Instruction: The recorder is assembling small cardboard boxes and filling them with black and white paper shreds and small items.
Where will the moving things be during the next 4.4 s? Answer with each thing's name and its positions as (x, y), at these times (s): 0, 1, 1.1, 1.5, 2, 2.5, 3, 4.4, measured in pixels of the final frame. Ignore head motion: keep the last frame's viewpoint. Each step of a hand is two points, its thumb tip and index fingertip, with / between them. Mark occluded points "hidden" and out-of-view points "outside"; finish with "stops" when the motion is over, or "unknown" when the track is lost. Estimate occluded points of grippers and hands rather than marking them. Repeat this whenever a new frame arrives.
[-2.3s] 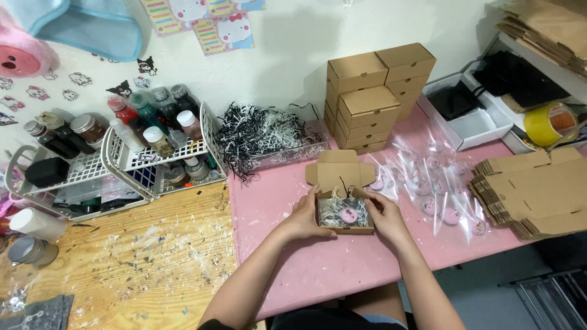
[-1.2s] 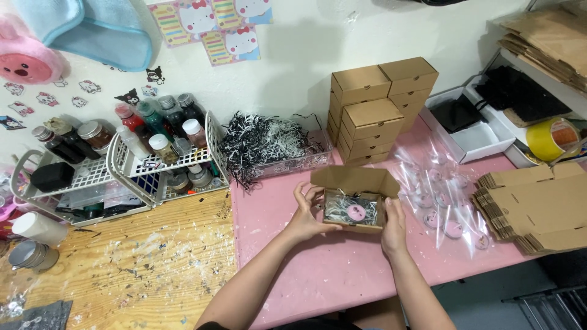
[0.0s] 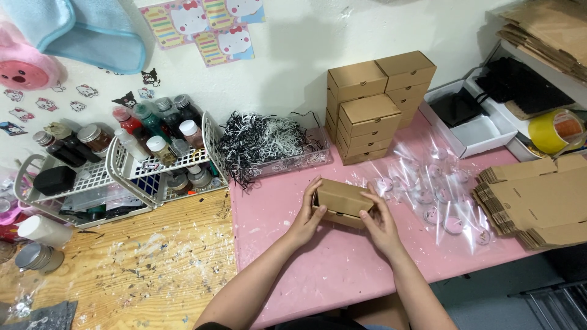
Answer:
small brown cardboard box: (344, 204) (368, 192) (416, 180) (478, 128) (421, 132) (402, 141) (404, 140) (406, 135)
small brown cardboard box: (545, 195) (545, 195) (545, 195) (545, 195) (545, 195) (545, 195) (545, 195) outside
left hand: (325, 206)/(320, 180) (330, 193)/(333, 176) (363, 193)/(368, 182) (439, 165)/(433, 142) (430, 183)/(422, 160) (444, 183)/(436, 162) (433, 163)/(423, 150) (520, 228)/(520, 207)
right hand: (360, 212)/(361, 193) (395, 196)/(400, 180) (445, 188)/(453, 175) (515, 137)/(523, 126) (450, 126)/(451, 121) (424, 131)/(424, 132) (430, 135)/(430, 126) (553, 191)/(556, 192)

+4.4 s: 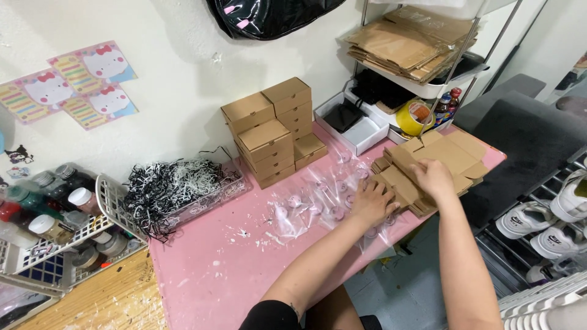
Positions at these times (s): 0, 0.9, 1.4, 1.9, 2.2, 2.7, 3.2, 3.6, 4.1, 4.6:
small brown cardboard box: (442, 161) (274, 194) (231, 239) (241, 242) (236, 239) (237, 237) (233, 226) (242, 228) (247, 228) (193, 231)
left hand: (398, 205)/(395, 187) (273, 232)/(237, 170) (198, 254)/(218, 227) (226, 265)/(214, 215) (221, 259)/(209, 213) (238, 278)/(217, 223) (232, 257)/(221, 233) (239, 256)/(220, 222) (243, 257)/(220, 223) (184, 254)/(162, 228)
right hand: (411, 168)/(415, 167) (303, 254)/(287, 242) (272, 259)/(292, 208) (279, 265)/(292, 211) (270, 264)/(273, 212) (272, 261)/(277, 211) (266, 250)/(275, 211) (269, 245)/(276, 212) (269, 252)/(277, 213) (242, 242)/(240, 227)

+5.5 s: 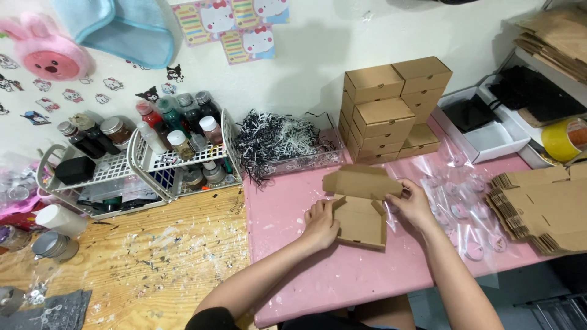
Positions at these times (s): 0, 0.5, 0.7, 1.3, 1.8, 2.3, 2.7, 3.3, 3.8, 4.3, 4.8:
clump of mostly white paper shreds: hidden hidden hidden (311, 131) (341, 78) (399, 130) (380, 199) (361, 224) (364, 225) (368, 224) (369, 220)
left hand: (335, 222)/(333, 199) (341, 191)/(332, 181) (300, 153)/(300, 149) (303, 145)/(300, 142) (290, 141)/(291, 144) (292, 122)/(295, 120) (347, 205)/(352, 180) (350, 217)/(355, 199) (353, 221)/(357, 212) (353, 246)/(354, 236) (368, 251)/(370, 232)
right hand: (388, 197)/(389, 186) (380, 177)/(386, 154) (312, 155)/(315, 134) (319, 128)/(313, 122) (358, 74)/(353, 63) (421, 123)/(404, 114) (397, 195)/(380, 187) (376, 227)/(361, 205) (378, 222)/(374, 211) (419, 216)/(431, 206) (480, 219)/(492, 212)

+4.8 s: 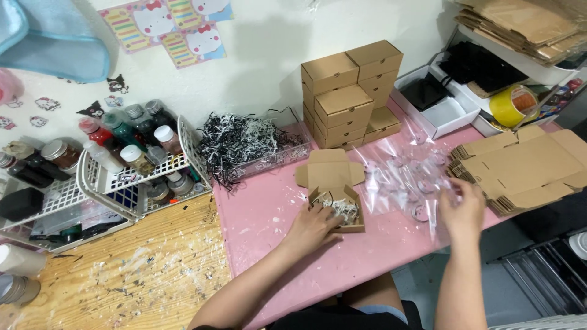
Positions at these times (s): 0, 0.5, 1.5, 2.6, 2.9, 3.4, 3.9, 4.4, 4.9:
clump of mostly white paper shreds: (338, 208) (333, 208) (333, 208) (333, 208) (333, 208) (334, 204) (335, 196) stops
pink round badge in clear bag: (442, 216) (446, 220) (358, 206) (329, 212) (328, 211) (333, 217) (333, 209) (334, 212) (330, 209)
left hand: (341, 238)/(340, 220) (393, 253)/(391, 231) (346, 198)/(343, 195) (315, 216)/(299, 186) (318, 207)/(311, 190) (331, 219)/(316, 183) (329, 239)/(316, 182) (329, 235)/(319, 187) (327, 232)/(310, 181)
right hand: (439, 191)/(449, 183) (425, 221)/(446, 208) (378, 209)/(377, 199) (352, 207)/(356, 188) (350, 206)/(353, 192) (362, 203)/(359, 195) (368, 185)/(364, 183) (362, 187)/(360, 171) (359, 188)/(364, 170)

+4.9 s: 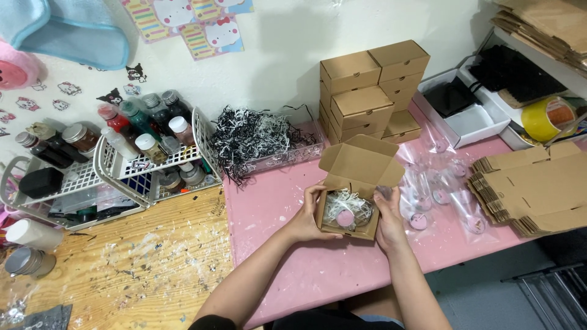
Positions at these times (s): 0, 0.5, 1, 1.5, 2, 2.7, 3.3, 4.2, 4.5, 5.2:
small brown cardboard box: (349, 207) (348, 206) (352, 199) (349, 198) (351, 202) (347, 202) (346, 201) (345, 192) (360, 183) (395, 122)
pink round badge in clear bag: (345, 218) (343, 218) (347, 207) (343, 204) hidden hidden hidden hidden hidden hidden
left hand: (340, 238)/(326, 185) (336, 239)/(315, 172) (340, 218)/(318, 173) (337, 214)/(321, 174) (337, 212)/(321, 177) (327, 203)/(325, 177) (321, 193)/(324, 183) (331, 208)/(317, 175) (345, 211)/(324, 170) (357, 166)/(330, 151)
right hand: (376, 196)/(382, 178) (376, 197)/(377, 185) (389, 197)/(388, 181) (381, 198)/(380, 186) (382, 202)/(377, 189) (362, 206)/(365, 191) (359, 209)/(359, 194) (370, 200)/(372, 183) (387, 189)/(388, 177) (410, 118)/(417, 117)

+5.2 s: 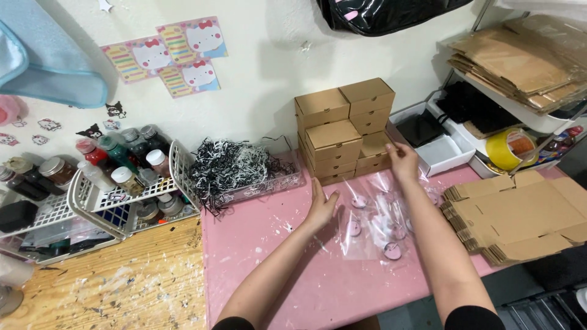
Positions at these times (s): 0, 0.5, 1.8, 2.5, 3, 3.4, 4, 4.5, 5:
flat cardboard box blank: (515, 214) (515, 214) (515, 214) (515, 214) (527, 204) (533, 204) (556, 193) (421, 201) (319, 218)
left hand: (338, 191)/(314, 177) (343, 192)/(312, 176) (469, 257)/(473, 224) (471, 257)/(476, 225) (474, 258)/(476, 227) (475, 258)/(478, 228) (478, 260)/(473, 233) (409, 230)/(381, 158) (280, 233)/(280, 199)
right hand: (387, 145)/(394, 143) (385, 145)/(402, 137) (480, 235)/(479, 225) (481, 235)/(478, 225) (482, 235)/(480, 223) (492, 225)/(492, 222) (563, 196)/(562, 196) (440, 273)/(439, 256) (382, 308)/(381, 260)

